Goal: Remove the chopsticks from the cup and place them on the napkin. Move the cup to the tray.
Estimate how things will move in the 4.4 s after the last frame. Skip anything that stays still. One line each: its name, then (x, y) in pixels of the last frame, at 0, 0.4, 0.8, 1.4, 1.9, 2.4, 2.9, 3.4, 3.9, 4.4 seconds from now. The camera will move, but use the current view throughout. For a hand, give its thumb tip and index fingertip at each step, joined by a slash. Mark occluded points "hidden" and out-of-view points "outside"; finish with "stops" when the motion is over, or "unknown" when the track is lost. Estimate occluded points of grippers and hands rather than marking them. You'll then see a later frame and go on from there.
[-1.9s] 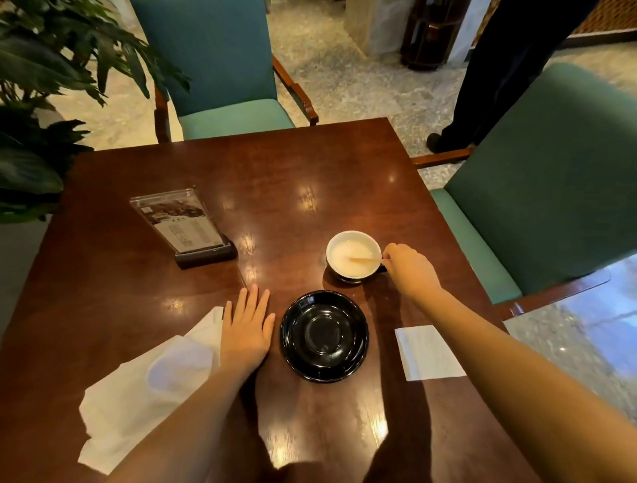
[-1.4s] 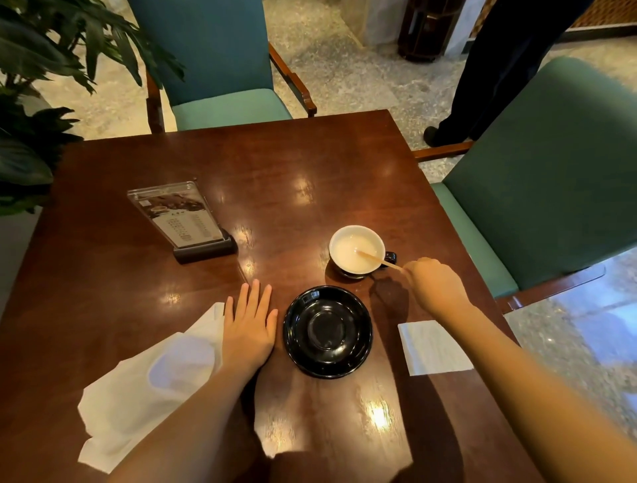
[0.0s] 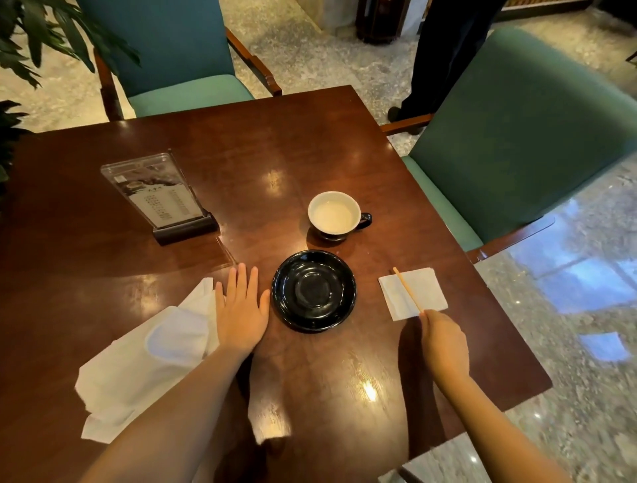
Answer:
wooden chopstick: (416, 302) (410, 321) (409, 320) (406, 316) stops
black cup with white interior: (334, 216) (334, 216) (334, 216) (334, 216) (334, 214) (335, 214) (327, 242) (315, 272) (313, 281) (313, 280)
left hand: (264, 291)/(252, 268) (263, 290)/(251, 269) (263, 290)/(250, 269) (262, 293)/(249, 277) (264, 292)/(251, 273) (265, 291)/(251, 272) (263, 290)/(250, 272) (249, 304)/(230, 283) stops
right hand: (424, 317)/(422, 324) (412, 329)/(415, 338) (409, 325)/(415, 328) (372, 217)/(373, 212) (364, 211)/(362, 222) (365, 220)/(368, 232) (360, 243)/(367, 257) (348, 264)/(358, 279) (346, 268)/(357, 282) (343, 263)/(349, 276)

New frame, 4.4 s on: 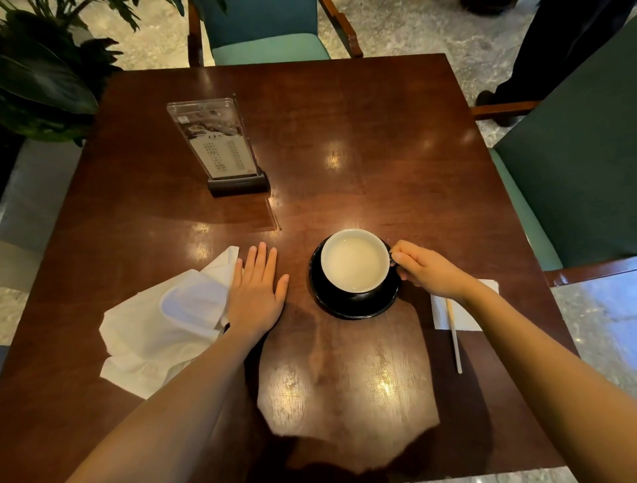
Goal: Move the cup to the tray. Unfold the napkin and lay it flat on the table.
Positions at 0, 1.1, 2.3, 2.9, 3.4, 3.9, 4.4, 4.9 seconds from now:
large white cloth napkin: (171, 321) (171, 321) (168, 344) (111, 368) (89, 378) outside (82, 338) (13, 325)
left hand: (284, 274)/(271, 250) (284, 276)/(271, 251) (177, 312)/(179, 287) (142, 289)/(146, 285) (102, 280)/(108, 282) (48, 229)/(37, 241) outside outside
right hand: (393, 253)/(396, 268) (395, 255)/(398, 273) (206, 336)/(212, 299) (168, 255)/(167, 269) (123, 225)/(90, 222) outside (118, 229)/(115, 212) (102, 108)/(96, 114)

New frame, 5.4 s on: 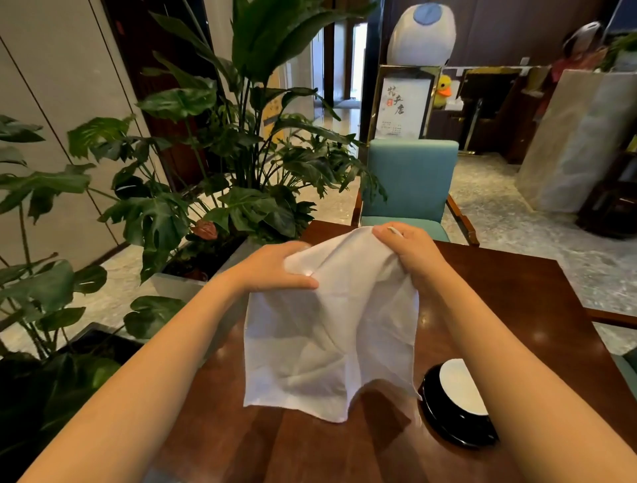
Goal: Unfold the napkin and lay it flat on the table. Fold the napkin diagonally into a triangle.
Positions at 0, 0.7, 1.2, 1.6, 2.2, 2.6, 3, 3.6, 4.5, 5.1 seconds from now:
large white cloth napkin: (333, 324) (307, 339) (320, 371) (318, 395) (323, 381) stops
left hand: (321, 279)/(318, 259) (223, 256)/(235, 263) (249, 257)/(249, 264) (283, 287)/(282, 300) (289, 290)/(291, 281) (311, 323)/(310, 307) (298, 316)/(293, 299) (288, 371)/(283, 350) (270, 441)/(265, 411) (259, 441)/(252, 406)
right hand: (375, 220)/(366, 231) (390, 258)/(388, 284) (401, 253)/(393, 268) (409, 304)/(410, 318) (396, 318)/(403, 317) (327, 322)/(335, 310) (374, 331)/(385, 319) (312, 380)/(322, 366) (314, 458)/(320, 430) outside

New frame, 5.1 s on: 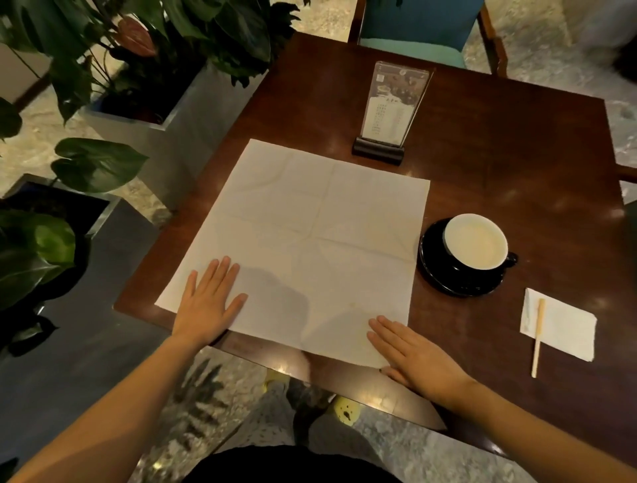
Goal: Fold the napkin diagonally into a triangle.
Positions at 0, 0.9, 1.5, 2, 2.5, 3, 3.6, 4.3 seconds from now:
large white cloth napkin: (311, 237) (302, 228) (273, 193) (271, 205) (279, 197) (295, 202) (294, 185) (276, 198)
left hand: (243, 294)/(233, 262) (298, 240)/(296, 241) (238, 151)/(238, 153) (237, 165)/(237, 161) (240, 160)/(242, 158) (274, 170)/(270, 154) (281, 184)/(279, 165) (210, 283)/(216, 250)
right hand: (380, 362)/(370, 330) (339, 199)/(337, 202) (269, 109)/(268, 114) (268, 139)/(267, 146) (275, 136)/(272, 137) (341, 179)/(362, 166) (277, 210)/(282, 190) (272, 211)/(284, 195)

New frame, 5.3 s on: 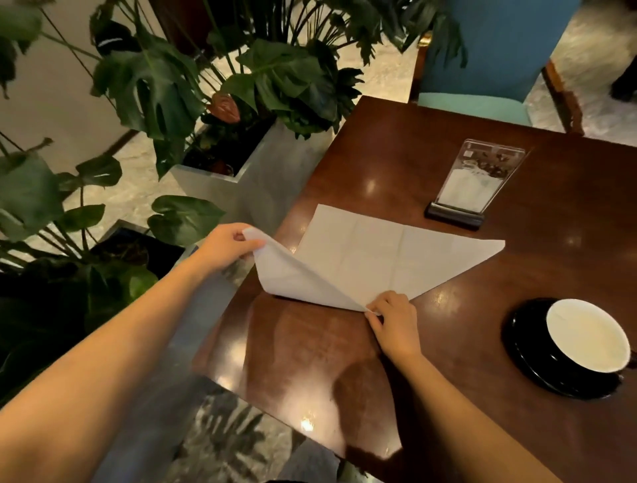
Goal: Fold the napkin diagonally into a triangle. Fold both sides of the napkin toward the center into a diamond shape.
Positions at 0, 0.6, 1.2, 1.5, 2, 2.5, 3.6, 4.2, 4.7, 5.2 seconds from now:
large white cloth napkin: (363, 261) (375, 258) (377, 256) (378, 257) (376, 256) (356, 282) (323, 291) (322, 268) (311, 263) (310, 260)
left hand: (263, 243)/(265, 240) (324, 217)/(315, 221) (334, 242)/(335, 224) (335, 242)/(331, 220) (332, 232)/(328, 209) (318, 320)/(322, 312) (270, 338)/(275, 334) (280, 325)/(279, 328) (285, 317)/(281, 329) (298, 298)/(295, 279)
right hand: (369, 313)/(369, 315) (375, 302)/(379, 317) (332, 271)/(340, 250) (359, 313)/(363, 289) (368, 340)/(374, 316) (344, 347)/(329, 331) (431, 367)/(425, 368) (393, 229)/(393, 228) (338, 204)/(340, 202) (327, 207)/(327, 203)

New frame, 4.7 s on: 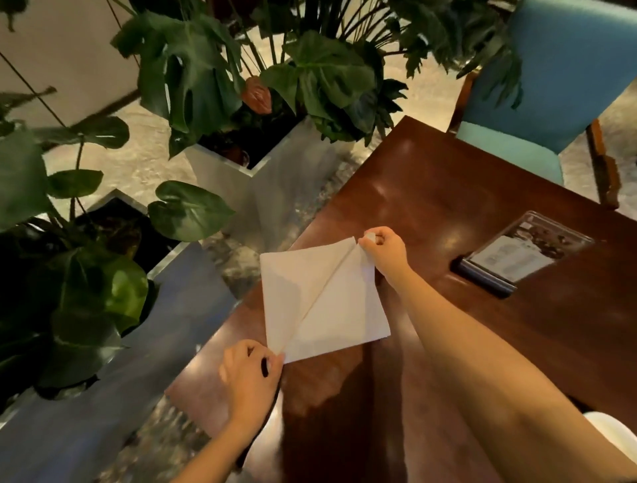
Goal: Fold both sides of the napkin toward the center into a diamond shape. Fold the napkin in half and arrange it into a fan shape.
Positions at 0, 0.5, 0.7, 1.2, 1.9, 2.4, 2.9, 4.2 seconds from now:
large white cloth napkin: (320, 299) (321, 295) (321, 287) (319, 296) (317, 291) (320, 293) (327, 316) (364, 284)
left hand: (280, 355)/(275, 369) (300, 339)/(300, 314) (309, 327)/(300, 308) (311, 333)/(298, 310) (310, 338)/(298, 311) (309, 333)/(296, 311) (326, 366)/(310, 347) (291, 257)/(291, 258)
right hand: (363, 237)/(365, 235) (350, 238)/(350, 232) (297, 313)/(293, 290) (328, 250)/(329, 229) (329, 302)/(331, 278) (392, 282)/(395, 283) (393, 335)/(397, 338) (445, 285)/(444, 294)

